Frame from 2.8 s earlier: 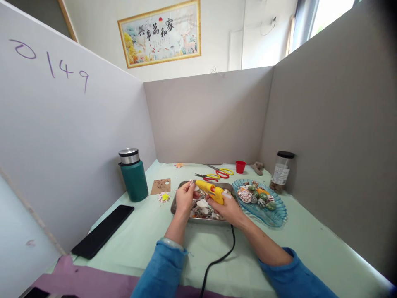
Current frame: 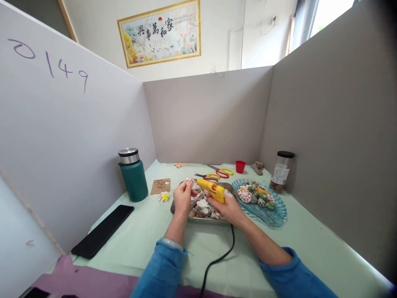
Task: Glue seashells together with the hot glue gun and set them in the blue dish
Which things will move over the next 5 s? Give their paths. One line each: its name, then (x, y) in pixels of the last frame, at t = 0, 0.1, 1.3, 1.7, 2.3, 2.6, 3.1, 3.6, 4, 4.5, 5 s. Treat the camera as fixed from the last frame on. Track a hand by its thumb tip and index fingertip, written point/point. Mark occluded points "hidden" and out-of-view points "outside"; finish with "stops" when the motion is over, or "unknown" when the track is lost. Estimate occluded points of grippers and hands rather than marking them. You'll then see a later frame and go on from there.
yellow hot glue gun: (213, 190) (213, 190) (213, 189) (213, 189) (213, 189) (213, 189) (212, 189) (213, 189) (214, 188) (210, 202) (209, 205)
white and pink seashell piece: (191, 182) (191, 182) (190, 182) (190, 182) (190, 182) (190, 182) (192, 182) (192, 183) (186, 182) (196, 185) (206, 189)
left hand: (192, 180)/(194, 184) (192, 180)/(194, 184) (192, 180)/(194, 183) (193, 180)/(194, 183) (192, 180)/(194, 183) (192, 180)/(194, 183) (195, 180)/(196, 184) (195, 182)/(197, 186) (189, 180)/(191, 183) (198, 182)/(200, 184) (209, 189)/(210, 186)

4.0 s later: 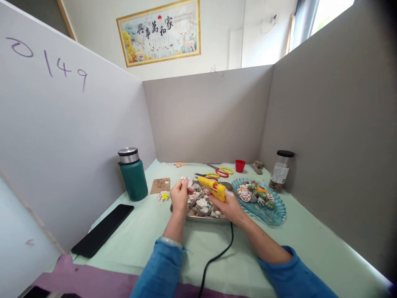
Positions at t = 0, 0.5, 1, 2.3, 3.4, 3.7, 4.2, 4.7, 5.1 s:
yellow hot glue gun: (214, 187) (210, 201) (209, 204) (209, 204) (209, 204) (207, 203) (217, 184) (213, 186) (212, 188)
white and pink seashell piece: (185, 181) (196, 184) (206, 188) (207, 192) (210, 192) (203, 188) (191, 183) stops
left hand: (188, 179)/(191, 182) (198, 181)/(200, 183) (209, 188)/(210, 185) (206, 187)/(207, 190) (209, 188)/(210, 189) (203, 184)/(203, 186) (193, 179)/(191, 182) (196, 181)/(196, 184) (197, 182)/(197, 184)
right hand: (209, 195)/(208, 195) (212, 196)/(214, 198) (212, 191)/(212, 196) (212, 191)/(213, 197) (214, 190)/(214, 199) (208, 199)/(213, 200) (215, 189)/(214, 187) (208, 195)/(207, 193) (207, 197)/(207, 197)

